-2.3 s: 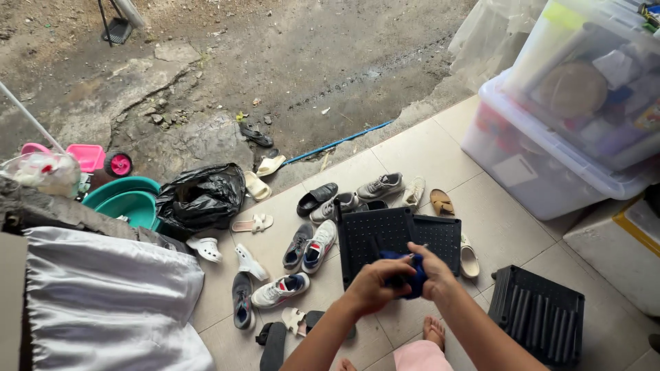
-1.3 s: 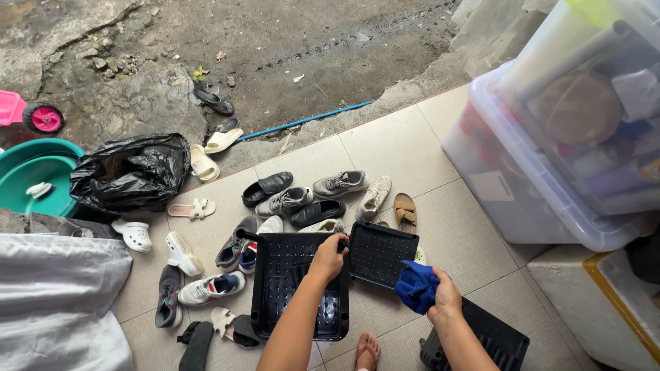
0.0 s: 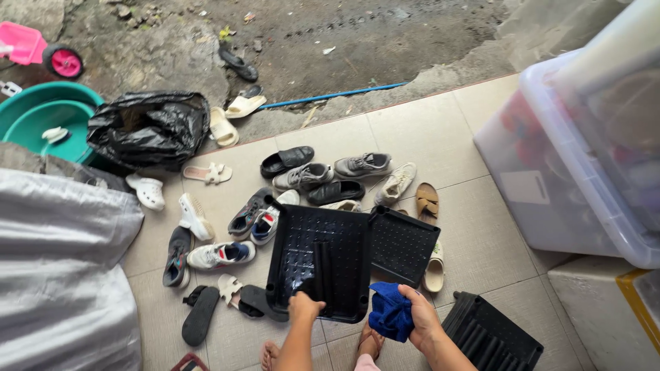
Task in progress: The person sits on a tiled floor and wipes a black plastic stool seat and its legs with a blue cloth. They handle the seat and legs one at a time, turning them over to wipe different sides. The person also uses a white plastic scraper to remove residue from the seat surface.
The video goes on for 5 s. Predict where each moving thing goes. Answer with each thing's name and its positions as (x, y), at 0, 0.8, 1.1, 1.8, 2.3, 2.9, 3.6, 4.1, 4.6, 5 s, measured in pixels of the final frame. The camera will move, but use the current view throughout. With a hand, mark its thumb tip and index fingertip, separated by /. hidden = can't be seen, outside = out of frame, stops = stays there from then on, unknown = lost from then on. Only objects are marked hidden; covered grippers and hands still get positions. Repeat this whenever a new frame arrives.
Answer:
blue cloth: (390, 311) (338, 297) (384, 247) (364, 248) (299, 300) (302, 312) (328, 280) (365, 297) (306, 329) (313, 331)
black plastic leg tube: (316, 272) (371, 298) outside outside outside (206, 358) outside outside outside outside
left hand: (324, 304)/(306, 298) (343, 324)/(344, 309) (338, 348)/(351, 339) (294, 366)/(316, 366) (311, 343)/(297, 332) (284, 277)/(266, 272) (324, 354)/(313, 320) (330, 351)/(342, 364) (263, 289)/(268, 272) (261, 306)/(243, 267)
right hand: (403, 285)/(397, 288) (343, 288)/(351, 277) (393, 221)/(383, 224) (389, 222)/(369, 216) (306, 295)/(312, 268) (284, 339)/(303, 297) (332, 275)/(350, 252) (365, 256)/(367, 266) (313, 290)/(287, 283) (331, 282)/(307, 285)

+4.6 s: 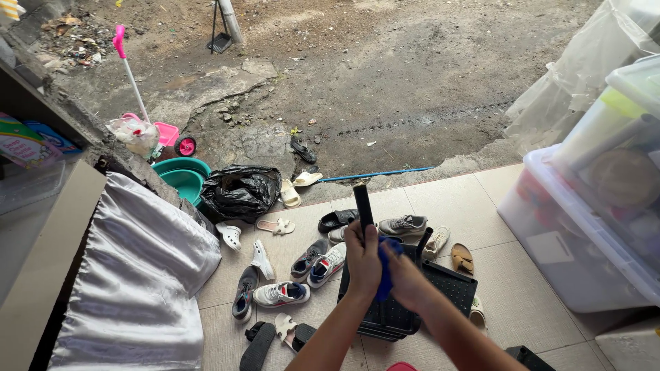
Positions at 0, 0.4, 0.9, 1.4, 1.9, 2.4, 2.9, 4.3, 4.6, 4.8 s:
blue cloth: (387, 268) (389, 278) (384, 272) (408, 354) (401, 356) (395, 328) (401, 342) (472, 266) (432, 269) (442, 252)
black plastic leg tube: (366, 218) (354, 229) (332, 268) (332, 289) (343, 291) (343, 291) (342, 304) stops
black plastic leg tube: hidden hidden hidden (394, 308) (394, 308) (394, 308) (394, 308) (463, 302) (457, 241) (439, 290)
left hand: (369, 227)/(367, 226) (368, 234)/(357, 216) (342, 263)/(337, 261) (343, 306)/(339, 296) (349, 309)/(348, 300) (349, 309)/(347, 298) (350, 331)/(336, 323) (451, 316)/(457, 325) (448, 296)/(449, 304) (447, 322)/(442, 314)
right hand: (395, 235)/(374, 243) (403, 238)/(383, 251) (379, 259)/(383, 265) (415, 327)/(422, 336) (406, 331)/(414, 342) (383, 332)/(406, 322) (395, 331)/(411, 326) (489, 248)/(481, 250) (449, 244)/(443, 250) (450, 226)/(442, 234)

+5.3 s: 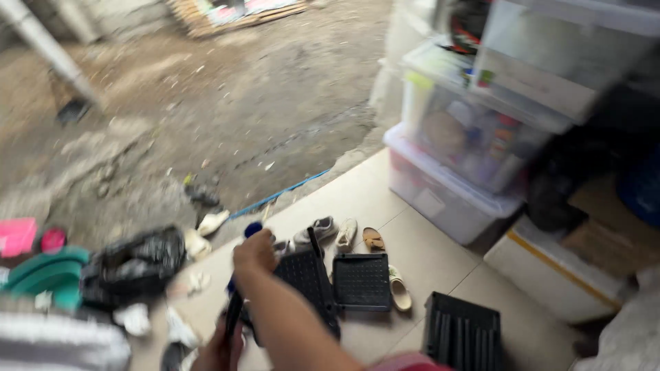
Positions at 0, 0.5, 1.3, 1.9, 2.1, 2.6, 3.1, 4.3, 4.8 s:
blue cloth: (251, 233) (218, 299) (282, 289) (301, 335) (313, 338) (326, 319) (315, 284) (418, 349) (419, 336)
black plastic leg tube: (234, 307) (237, 245) (301, 249) (274, 276) (271, 279) (289, 281) (304, 306) (335, 318) (343, 331)
left hand: (232, 313)/(245, 306) (226, 310)/(235, 305) (298, 302)/(308, 305) (263, 269)/(272, 270) (261, 269)/(265, 267) (291, 296)/(281, 274) (305, 300)/(289, 283) (340, 316)/(336, 303) (348, 325)/(343, 314)
right hand: (252, 241)/(269, 233) (208, 293)/(233, 273) (294, 252)/(290, 259) (281, 321)/(285, 311) (283, 326)/(297, 318) (310, 298)/(317, 294) (299, 271)/(309, 276) (397, 333)/(410, 328) (402, 323)/(411, 323)

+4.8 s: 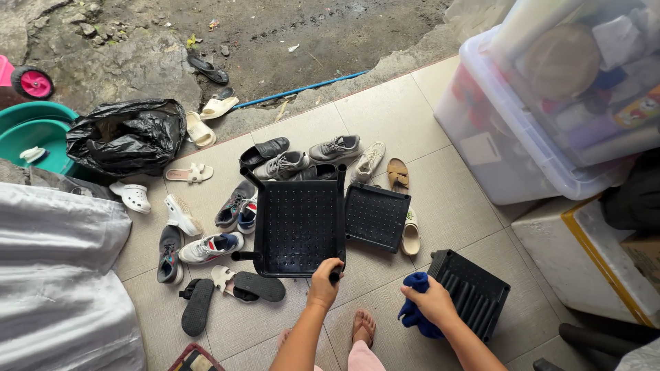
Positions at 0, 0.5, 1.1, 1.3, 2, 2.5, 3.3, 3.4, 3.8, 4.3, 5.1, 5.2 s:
blue cloth: (418, 305) (376, 287) (350, 267) (348, 261) (348, 267) (348, 261) (339, 173) (340, 171) (354, 207) (339, 252) (404, 274) (400, 271)
black plastic leg tube: (335, 274) (344, 262) (346, 270) (343, 267) (343, 261) (344, 258) (346, 255) (346, 255) (346, 255) (340, 254) (335, 264) (335, 264)
left hand: (343, 274)/(340, 263) (350, 266)/(346, 255) (254, 252)/(231, 240) (252, 254)/(245, 256) (254, 255)/(247, 255) (259, 253)/(250, 251) (256, 176)/(257, 172) (255, 174)/(257, 170) (257, 196)/(227, 175) (248, 242)/(246, 241) (367, 289)/(370, 285) (369, 284)/(371, 281)
right hand: (403, 289)/(411, 287) (359, 288)/(370, 261) (344, 274)/(348, 248) (348, 258)/(356, 254) (342, 257)/(358, 258) (353, 261)/(353, 249) (340, 173)/(344, 168) (342, 174)/(345, 169) (336, 194)/(362, 167) (342, 253)/(337, 239) (415, 258)/(408, 260) (413, 256)/(406, 257)

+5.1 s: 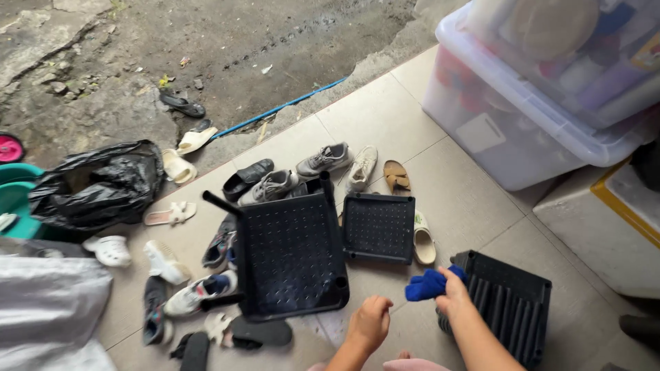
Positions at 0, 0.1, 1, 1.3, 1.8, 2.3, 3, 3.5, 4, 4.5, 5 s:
blue cloth: (429, 284) (423, 281) (411, 244) (493, 208) outside (280, 227) (293, 188) (265, 313) (292, 314) (411, 231) (348, 342)
black perforated plastic seat panel: (378, 228) (378, 228) (388, 222) (440, 201) (506, 184) (260, 267) (254, 285) (227, 243) (222, 255) (228, 300) (195, 263)
left hand: (385, 310)/(388, 305) (387, 304)/(389, 300) (378, 284)/(380, 281) (407, 281)/(405, 271) (377, 221)/(339, 196) (156, 273)/(207, 264) (46, 312)/(152, 284) (31, 317)/(147, 297) (35, 338)/(153, 318) (85, 320)/(157, 342) (46, 333)/(146, 329)
right hand: (439, 263)/(432, 267) (436, 260)/(428, 263) (413, 230)/(413, 230) (472, 219)/(481, 215) (619, 182)/(615, 140) (290, 283)/(299, 240) (315, 220)/(347, 189) outside outside (456, 249)/(453, 239) (346, 295)/(348, 282)

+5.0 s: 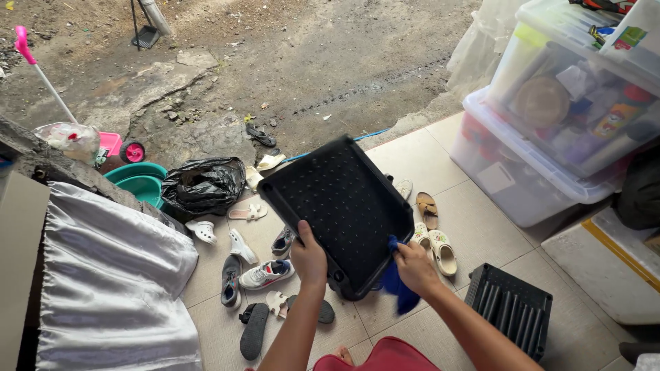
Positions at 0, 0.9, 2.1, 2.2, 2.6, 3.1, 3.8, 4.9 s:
blue cloth: (398, 280) (443, 267) (434, 303) (437, 300) (441, 299) (437, 319) (438, 296) (391, 294)
black perforated plastic seat panel: (338, 216) (349, 246) (364, 251) (365, 251) (367, 252) (372, 260) (352, 247) (324, 242)
left hand: (301, 223)/(318, 239) (296, 231)/(309, 250) (328, 230)/(338, 257) (331, 228)/(340, 256) (339, 231)/(345, 256) (344, 240)/(350, 264) (303, 232)/(315, 253) (365, 232)/(370, 235)
right hand: (400, 252)/(399, 250) (422, 231)/(432, 215) (423, 272)/(422, 259) (423, 272)/(421, 259) (420, 266)/(420, 263) (419, 273)/(432, 266) (413, 259)/(421, 253) (378, 251)/(386, 232)

